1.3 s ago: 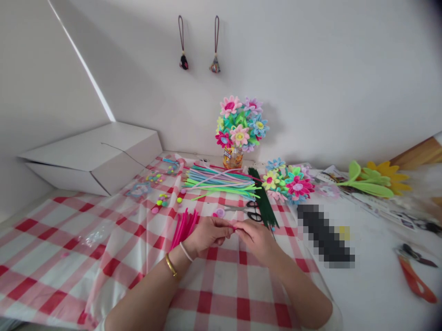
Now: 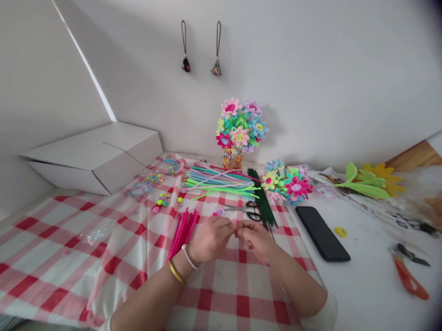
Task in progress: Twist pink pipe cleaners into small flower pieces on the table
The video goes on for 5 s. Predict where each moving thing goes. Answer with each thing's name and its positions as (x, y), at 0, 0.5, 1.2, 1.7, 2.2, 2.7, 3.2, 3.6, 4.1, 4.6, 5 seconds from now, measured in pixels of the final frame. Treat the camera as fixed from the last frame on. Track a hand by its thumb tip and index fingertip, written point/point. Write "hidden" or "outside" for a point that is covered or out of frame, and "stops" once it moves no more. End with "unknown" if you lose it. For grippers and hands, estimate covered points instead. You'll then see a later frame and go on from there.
small pink pipe cleaner petal: hidden hidden (237, 231) (237, 223) (237, 223) (238, 223) (236, 222) (236, 225) (234, 220) (233, 220) (235, 224)
left hand: (234, 232)/(239, 236) (238, 232)/(237, 237) (237, 232)/(236, 236) (237, 226)/(238, 229) (239, 240)/(238, 243) (234, 221)/(234, 222) (233, 219)/(232, 223) (233, 222)/(234, 227) (234, 223)/(234, 221) stops
right hand: (238, 231)/(239, 236) (239, 232)/(243, 242) (241, 233)/(242, 241) (240, 227)/(240, 234) (242, 240)/(248, 251) (243, 220)/(244, 233) (241, 221)/(239, 222) (243, 224)/(241, 227) (239, 223)/(238, 226) stops

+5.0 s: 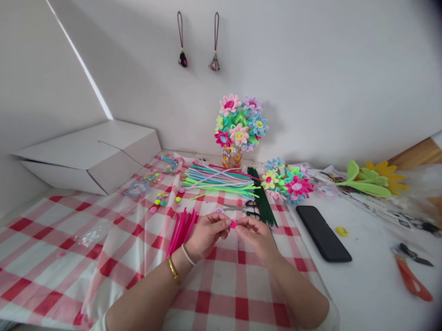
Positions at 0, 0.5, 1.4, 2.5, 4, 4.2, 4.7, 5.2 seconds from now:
left hand: (232, 220)/(230, 223) (232, 222)/(232, 225) (234, 224)/(234, 222) (233, 223)/(232, 225) (234, 228)/(233, 228) (234, 230)/(233, 229) (231, 223)/(231, 223) (232, 227)/(233, 226)

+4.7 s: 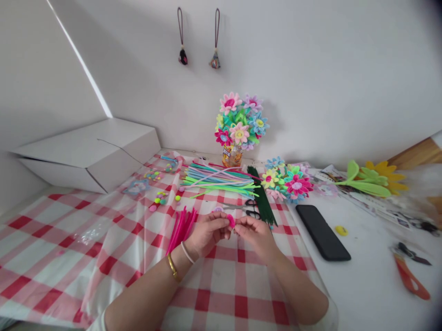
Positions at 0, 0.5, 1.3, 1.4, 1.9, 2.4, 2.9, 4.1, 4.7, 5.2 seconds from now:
right hand: (236, 226)/(234, 227) (237, 229)/(236, 231) (237, 227)/(235, 222) (237, 226)/(235, 221) (238, 226)/(232, 225) (239, 226)/(233, 229) (237, 223)/(235, 222) (238, 228)/(238, 236) (235, 229)/(233, 228) (235, 233)/(235, 240)

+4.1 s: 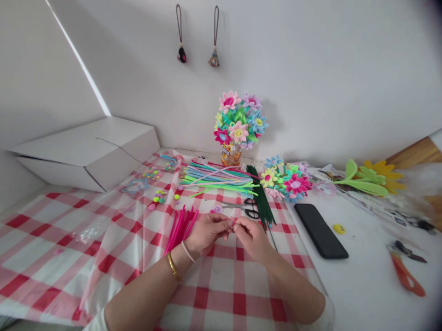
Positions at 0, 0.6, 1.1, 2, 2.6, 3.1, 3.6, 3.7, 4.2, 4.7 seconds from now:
left hand: (234, 223)/(234, 224) (229, 218)/(229, 223) (232, 224)/(231, 228) (227, 216)/(226, 220) (228, 217)/(225, 221) (228, 218)/(227, 223) (228, 216)/(227, 221) (226, 214)/(227, 218) stops
right hand: (237, 226)/(236, 235) (233, 227)/(232, 227) (234, 231)/(233, 239) (236, 223)/(232, 222) (238, 222)/(237, 221) (236, 225)/(236, 226) (236, 225)/(235, 224) stops

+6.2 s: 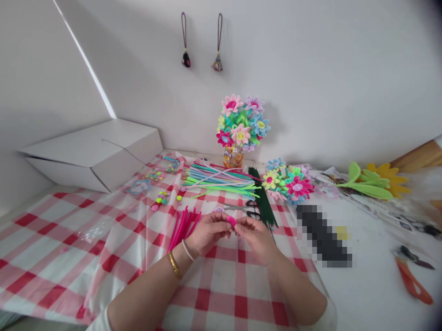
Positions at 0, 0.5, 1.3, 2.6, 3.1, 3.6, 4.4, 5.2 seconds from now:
right hand: (236, 225)/(235, 226) (241, 221)/(238, 222) (242, 216)/(240, 225) (239, 225)/(235, 216) (241, 223)/(240, 225) (240, 224)/(239, 229) (239, 226)/(238, 227) (235, 230)/(233, 230)

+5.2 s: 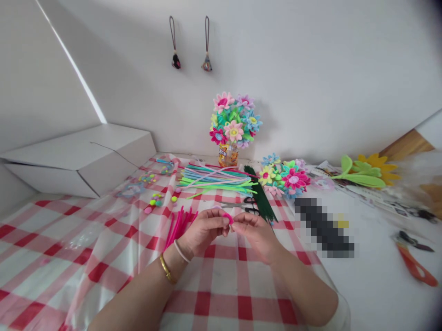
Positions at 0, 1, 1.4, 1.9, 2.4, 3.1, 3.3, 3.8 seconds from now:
left hand: (230, 221)/(229, 221) (231, 222)/(230, 220) (232, 224)/(228, 221) (228, 217)/(226, 218) (232, 219)/(229, 221) (228, 213)/(229, 219) (223, 208)/(225, 214) (198, 225)/(194, 225)
right hand: (234, 224)/(231, 225) (233, 223)/(232, 225) (233, 225)/(231, 226) (233, 224)/(230, 226) (233, 222)/(231, 229) (234, 219)/(233, 222) (235, 217)/(233, 217) (236, 213)/(233, 213)

